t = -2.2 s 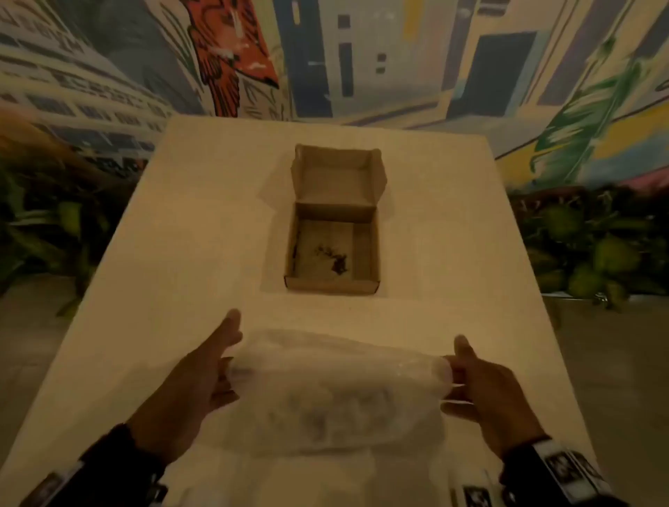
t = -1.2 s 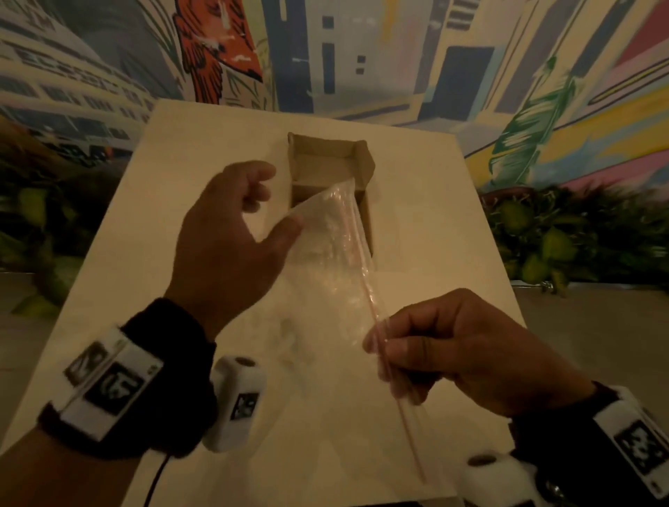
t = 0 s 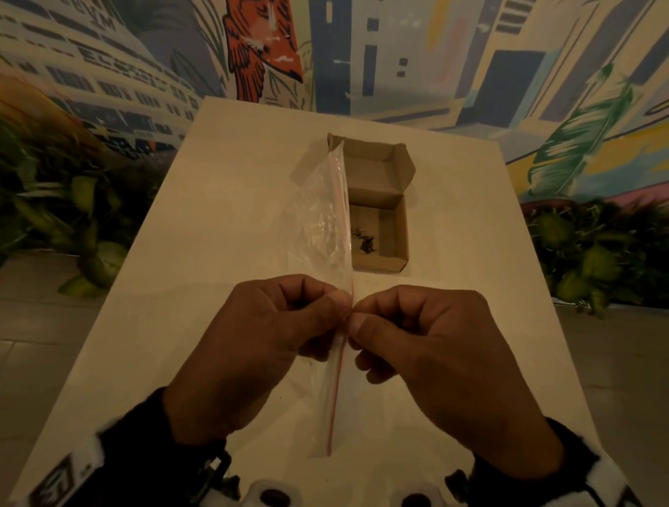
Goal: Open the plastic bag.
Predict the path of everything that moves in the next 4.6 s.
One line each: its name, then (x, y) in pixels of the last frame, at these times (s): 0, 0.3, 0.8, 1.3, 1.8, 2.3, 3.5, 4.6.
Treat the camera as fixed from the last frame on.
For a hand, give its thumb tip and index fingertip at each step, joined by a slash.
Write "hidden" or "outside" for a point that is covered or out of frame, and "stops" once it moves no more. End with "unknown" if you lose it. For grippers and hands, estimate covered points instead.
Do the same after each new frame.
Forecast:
clear plastic zip bag: (329, 277) (317, 267) (328, 268) (334, 273) (332, 280) (339, 279) (336, 278) (353, 278)
left hand: (349, 303)/(357, 316) (344, 310)/(353, 331) (354, 353)/(350, 310) (344, 337)/(348, 315) (347, 305)/(361, 318) (353, 325)/(369, 306) (366, 301)/(379, 315) (370, 308)/(375, 324)
right hand: (351, 319)/(343, 323) (342, 331)/(331, 331) (358, 315)/(342, 335) (356, 331)/(340, 333) (337, 342)/(325, 334) (344, 348)/(355, 326) (364, 327)/(347, 328) (379, 329)/(367, 341)

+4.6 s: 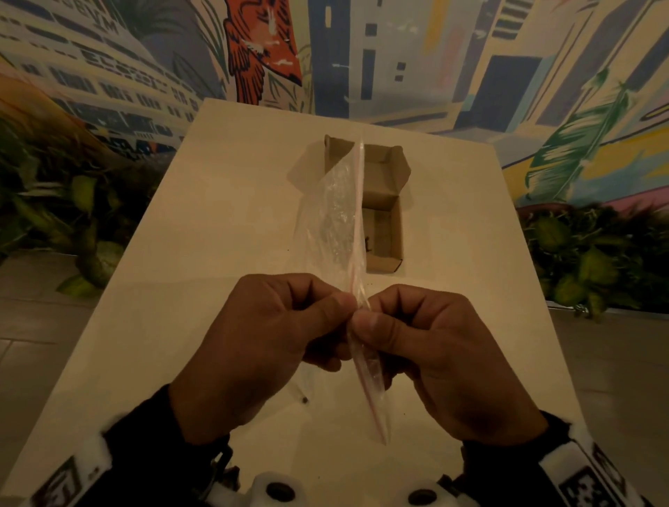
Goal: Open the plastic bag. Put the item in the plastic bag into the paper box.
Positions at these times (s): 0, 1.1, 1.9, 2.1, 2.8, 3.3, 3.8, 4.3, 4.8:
clear plastic zip bag: (340, 272) (337, 338) (366, 335) (334, 327) (347, 350) (336, 333) (338, 341) (361, 343) (344, 360)
left hand: (355, 301)/(361, 318) (282, 309)/(265, 331) (321, 330)/(319, 361) (258, 237)/(270, 273) (340, 303)/(343, 315) (286, 265)/(314, 295) (291, 285)/(287, 325) (337, 337)/(333, 332) (319, 353)/(315, 326)
right hand: (363, 321)/(353, 334) (416, 289)/(405, 292) (434, 281)/(419, 282) (409, 300)/(396, 316) (376, 347)/(385, 354) (406, 304)/(393, 318) (390, 312)/(390, 317) (399, 301)/(383, 305) (396, 329)/(375, 320)

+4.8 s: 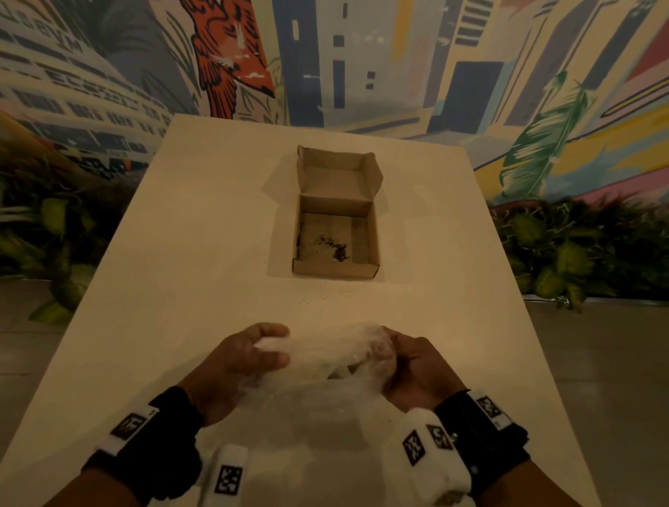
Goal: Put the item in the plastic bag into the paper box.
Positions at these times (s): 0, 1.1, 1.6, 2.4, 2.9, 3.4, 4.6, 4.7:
clear plastic zip bag: (322, 371) (317, 349) (306, 358) (315, 358) (317, 358) (327, 352) (312, 350) (311, 351)
tea bag bunch with yellow and green tags: hidden hidden hidden (334, 357) (326, 343) (353, 218) (337, 245) (337, 245)
left hand: (293, 366)/(292, 338) (268, 385)/(301, 361) (269, 379)/(282, 326) (278, 377)/(293, 336) (291, 377)/(291, 339) (299, 375)/(295, 330) (301, 384)/(293, 314) (305, 386)/(295, 316)
right hand: (371, 337)/(352, 328) (343, 369)/(341, 351) (332, 355)/(332, 343) (339, 334)/(339, 327) (350, 307)/(343, 304) (378, 154)/(378, 149) (346, 346)/(346, 347) (331, 347)/(326, 350)

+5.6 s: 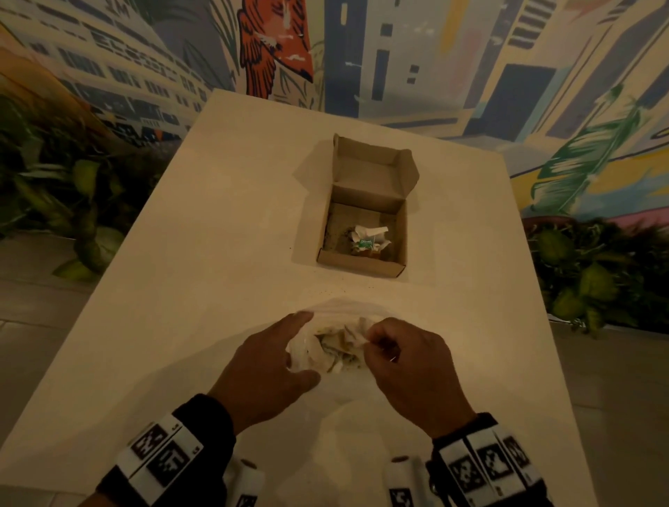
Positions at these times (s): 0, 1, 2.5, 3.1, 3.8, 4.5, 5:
plain white tea bag: (359, 332) (339, 229) stops
tea bag with yellow tag: hidden (351, 339) hidden (336, 329) (384, 236) (375, 217) (375, 217)
left hand: (321, 377)/(314, 308) (330, 373)/(321, 320) (317, 367)/(317, 304) (318, 376)/(320, 313) (314, 373)/(322, 317) (317, 365)/(313, 306) (318, 375)/(319, 313)
right hand: (365, 347)/(367, 348) (381, 220)/(379, 211) (373, 342)/(374, 351) (346, 319)/(347, 332) (389, 235)/(392, 245) (383, 258)/(377, 255) (359, 363)/(366, 345)

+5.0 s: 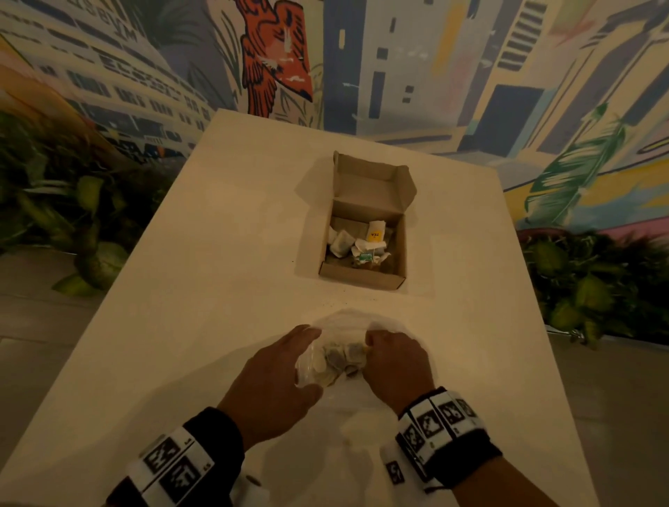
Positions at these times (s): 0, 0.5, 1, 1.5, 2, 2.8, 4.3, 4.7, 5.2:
clear plastic zip bag: (343, 355) (334, 353) (335, 354) (339, 355) (352, 358) (339, 341) (352, 359) (345, 355) (337, 349)
tea bag with yellow tag: hidden hidden (352, 342) (354, 337) (384, 237) (393, 238) stops
tea bag with yellow tag: hidden hidden hidden hidden hidden hidden (350, 306) (356, 232) (360, 226)
left hand: (324, 386)/(323, 324) (326, 387)/(324, 325) (324, 384)/(323, 323) (329, 382)/(325, 324) (322, 392)/(331, 351) (328, 378)/(328, 320) (323, 374)/(323, 321) (316, 375)/(309, 323) (326, 374)/(317, 317)
right hand: (363, 374)/(369, 356) (350, 366)/(350, 364) (353, 356)/(356, 362) (357, 331)/(358, 335) (388, 229)/(385, 232) (324, 350)/(329, 348) (365, 292)/(356, 291) (376, 237)/(376, 241) (355, 360)/(351, 350)

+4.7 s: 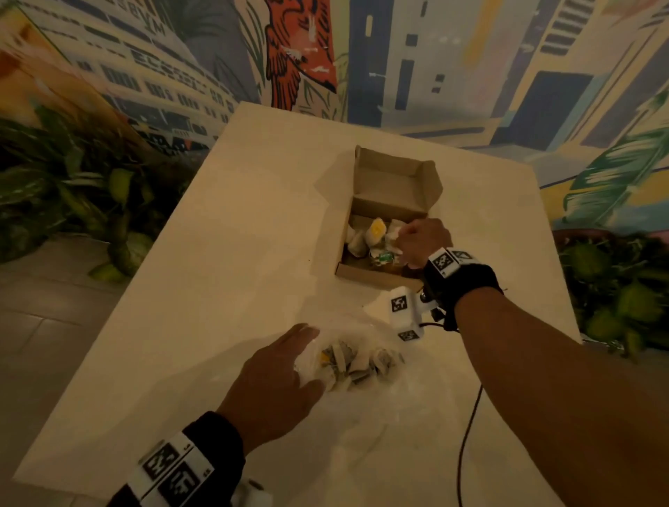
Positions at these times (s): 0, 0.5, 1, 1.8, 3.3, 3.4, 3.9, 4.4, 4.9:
clear plastic zip bag: (358, 364) (348, 357) (340, 354) (350, 362) (343, 370) (344, 369) (350, 372) (338, 367) (359, 367)
grayish white tea bag: hidden hidden hidden (364, 370) (360, 243) stops
gray tea bag: hidden hidden hidden hidden hidden hidden (383, 350) (353, 348) (377, 322)
left hand: (326, 384)/(321, 327) (336, 383)/(329, 321) (340, 387)/(333, 326) (338, 387)/(336, 331) (332, 405)/(330, 332) (333, 407)/(329, 332) (338, 406)/(334, 336) (333, 402)/(328, 332) (338, 399)/(328, 331)
right hand: (396, 238)/(396, 242) (368, 369)/(364, 358) (352, 346)/(349, 339) (376, 359)/(365, 355) (359, 362)/(364, 370) (366, 367)/(368, 371) (385, 376)/(381, 373) (360, 389)/(361, 387) (386, 315)/(382, 298)

